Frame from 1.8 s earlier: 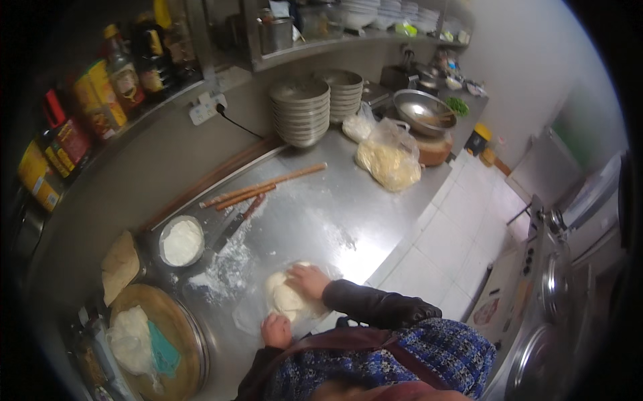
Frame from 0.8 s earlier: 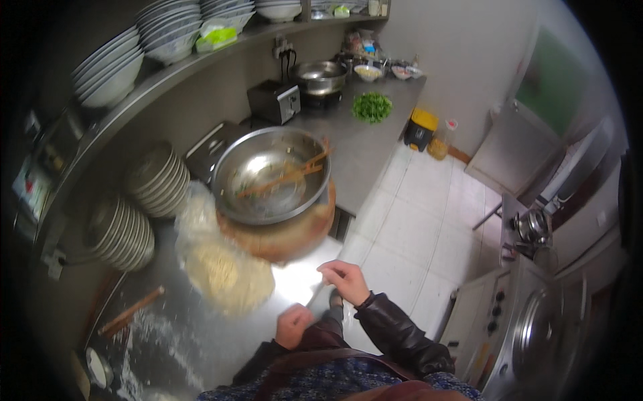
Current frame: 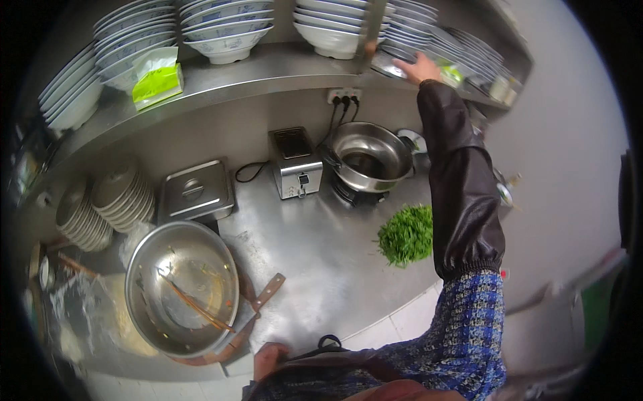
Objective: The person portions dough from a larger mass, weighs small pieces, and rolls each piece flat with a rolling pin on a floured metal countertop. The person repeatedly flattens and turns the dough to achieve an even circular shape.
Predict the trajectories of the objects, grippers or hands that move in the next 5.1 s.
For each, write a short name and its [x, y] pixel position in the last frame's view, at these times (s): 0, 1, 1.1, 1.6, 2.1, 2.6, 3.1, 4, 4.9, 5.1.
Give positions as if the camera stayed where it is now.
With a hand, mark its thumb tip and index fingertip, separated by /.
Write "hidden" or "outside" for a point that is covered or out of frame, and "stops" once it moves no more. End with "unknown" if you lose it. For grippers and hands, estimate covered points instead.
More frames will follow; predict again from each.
round steel kitchen scale: [390, 65] [277, 369] outside [101, 338] [81, 313] stops
clear plastic bag with dough: [68, 342] [68, 342] [68, 342] [68, 342] [68, 342] [69, 340] [76, 343] [58, 331] [71, 341] [74, 341]
left hand: [279, 351]/[283, 352] outside outside outside [84, 373]/[85, 374] [69, 342]/[62, 330] [74, 344]/[75, 341] [49, 319]/[48, 318] [69, 324]/[71, 319] [71, 321]/[74, 316]
right hand: [392, 63]/[415, 58] [317, 341]/[296, 275] [213, 400]/[176, 357] [103, 334]/[98, 312] [80, 327]/[75, 318] [80, 345]/[75, 330] [75, 328]/[75, 317] [68, 345]/[64, 334] [64, 328]/[64, 315] [68, 329]/[66, 314]

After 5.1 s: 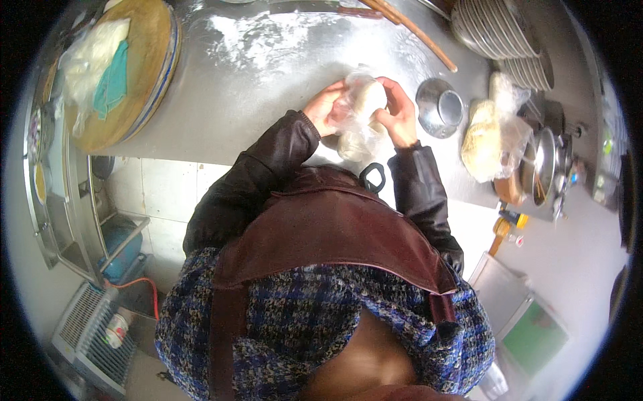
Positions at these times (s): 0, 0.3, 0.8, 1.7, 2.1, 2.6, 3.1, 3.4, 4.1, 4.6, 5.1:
clear plastic bag with dough: [357, 133] [322, 135] [333, 142] [319, 134] [318, 137] [324, 134] [341, 148] [345, 145] [341, 132] [342, 133] [349, 94]
fist-sized dough portion: [372, 100] [364, 128] [347, 99] [291, 86] [291, 86] [301, 85] [345, 95] [367, 87] [376, 100] [388, 119] [390, 134]
left hand: [343, 87]/[351, 80] [284, 113]/[291, 109] [348, 130]/[337, 68] [297, 114]/[308, 99] [297, 113]/[309, 97] [311, 115]/[314, 94] [347, 138]/[333, 93] [356, 130]/[355, 98] [361, 116]/[358, 107] [362, 98]/[362, 92] [391, 94]/[405, 97]
right hand: [371, 111]/[371, 80] [372, 109]/[369, 101] [370, 89]/[360, 82] [438, 135]/[450, 127] [421, 125]/[435, 126] [411, 107]/[424, 102] [343, 99]/[353, 64] [373, 90]/[366, 65] [382, 90]/[375, 84] [401, 118]/[384, 103] [395, 161]/[406, 131]

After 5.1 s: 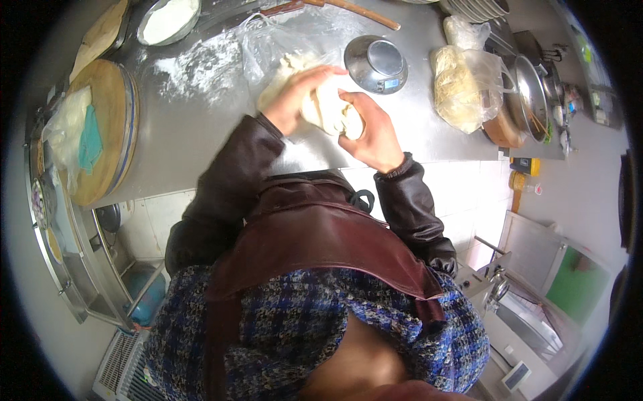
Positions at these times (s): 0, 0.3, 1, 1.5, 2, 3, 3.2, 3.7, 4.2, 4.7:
clear plastic bag with dough: [286, 82] [286, 82] [286, 82] [293, 87] [281, 97] [277, 99] [279, 100] [282, 103] [285, 105] [286, 95]
fist-sized dough portion: [334, 108] [377, 94] [386, 54] stops
small dough piece: hidden hidden hidden hidden hidden hidden hidden [303, 87] [325, 102] [387, 43]
left hand: [315, 68]/[336, 66] [359, 69]/[376, 68] [300, 96]/[294, 87] [276, 113]/[277, 111] [220, 125]/[215, 124] [305, 101]/[280, 69] [308, 101]/[286, 75] [314, 106]/[292, 79] [315, 107]/[304, 85] [296, 82]/[272, 56]
right hand: [343, 132]/[341, 97] [382, 95]/[384, 77] [364, 75]/[364, 53] [288, 147]/[281, 141] [313, 136]/[314, 128] [295, 95]/[284, 74] [300, 96]/[294, 79] [299, 96]/[296, 85] [323, 104]/[315, 100] [381, 53]/[385, 37]

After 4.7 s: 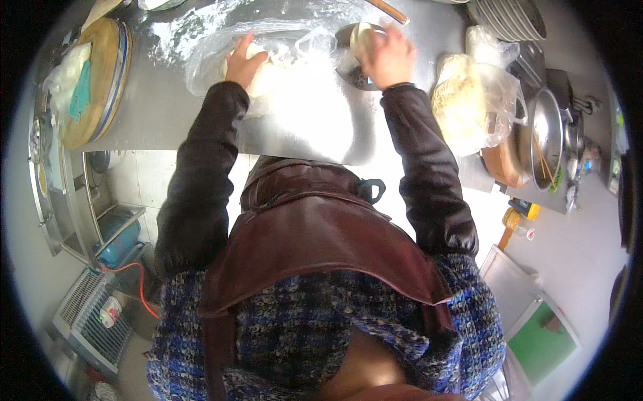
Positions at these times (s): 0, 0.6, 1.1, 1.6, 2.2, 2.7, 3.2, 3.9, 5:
clear plastic bag with dough: [263, 72] [256, 74] [249, 70] [257, 69] [259, 72] [260, 77] [258, 77] [254, 78] [251, 83]
small dough piece: hidden hidden hidden hidden [278, 76] [299, 98] [404, 25] hidden hidden
left hand: [274, 60]/[258, 31] [270, 94]/[272, 84] [273, 88]/[256, 57] [286, 87]/[267, 48] [286, 89]/[281, 58] [277, 90]/[286, 61] [277, 83]/[273, 54] [296, 103]/[301, 80] [278, 103]/[264, 65]
right hand: [368, 43]/[376, 25] [371, 74]/[368, 68] [279, 71]/[276, 47] [273, 77]/[277, 71] [272, 75]/[276, 69] [288, 105]/[281, 103] [400, 34]/[400, 18] [423, 41]/[413, 31] [279, 99]/[275, 78]

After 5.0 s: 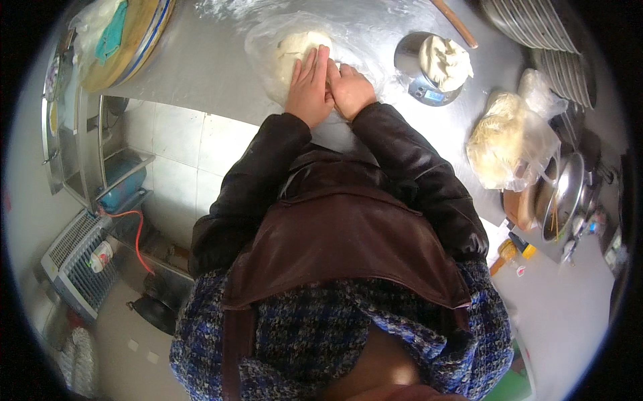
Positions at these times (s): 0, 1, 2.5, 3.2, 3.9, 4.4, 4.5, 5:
clear plastic bag with dough: [306, 62] [299, 65] [313, 80] [314, 81] [311, 77] [312, 74] [315, 76] [327, 83]
small dough piece: hidden hidden hidden [345, 102] [350, 105] [475, 55] hidden hidden
left hand: [329, 90]/[327, 49] [315, 85]/[330, 52] [329, 122]/[332, 114] [336, 111]/[336, 90] [345, 110]/[350, 94] [343, 106]/[346, 82] [349, 108]/[347, 82] [379, 120]/[381, 92]
right hand: [331, 86]/[331, 63] [327, 94]/[328, 82] [349, 126]/[342, 118] [354, 108]/[348, 94] [346, 111]/[343, 97] [459, 68]/[462, 45] [445, 60]/[445, 33] [493, 65]/[487, 42]

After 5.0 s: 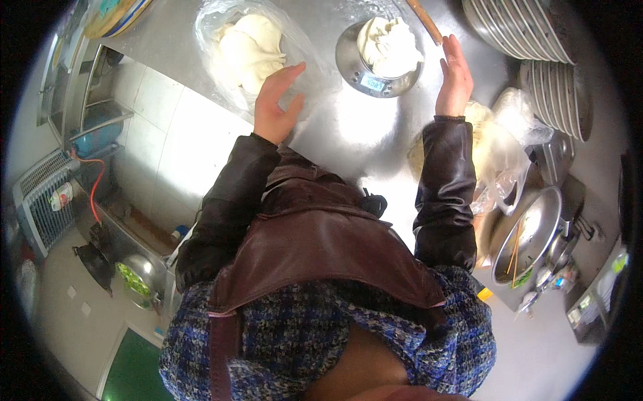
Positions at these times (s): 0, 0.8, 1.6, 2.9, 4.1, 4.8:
round steel kitchen scale: [378, 62] [378, 62] [378, 62] [385, 67] hidden outside
clear plastic bag with dough: [247, 52] [247, 52] [271, 59] [260, 50] [285, 65] [285, 65]
fist-sized dough portion: [389, 47] [389, 47] outside [183, 10] stops
left hand: [299, 98]/[303, 68] [289, 100]/[292, 73] [246, 64]/[241, 46] [276, 103]/[301, 70] outside [99, 10]/[102, 1]
right hand: [452, 58]/[453, 36] [398, 45]/[410, 10] outside [374, 66]/[417, 49] unknown

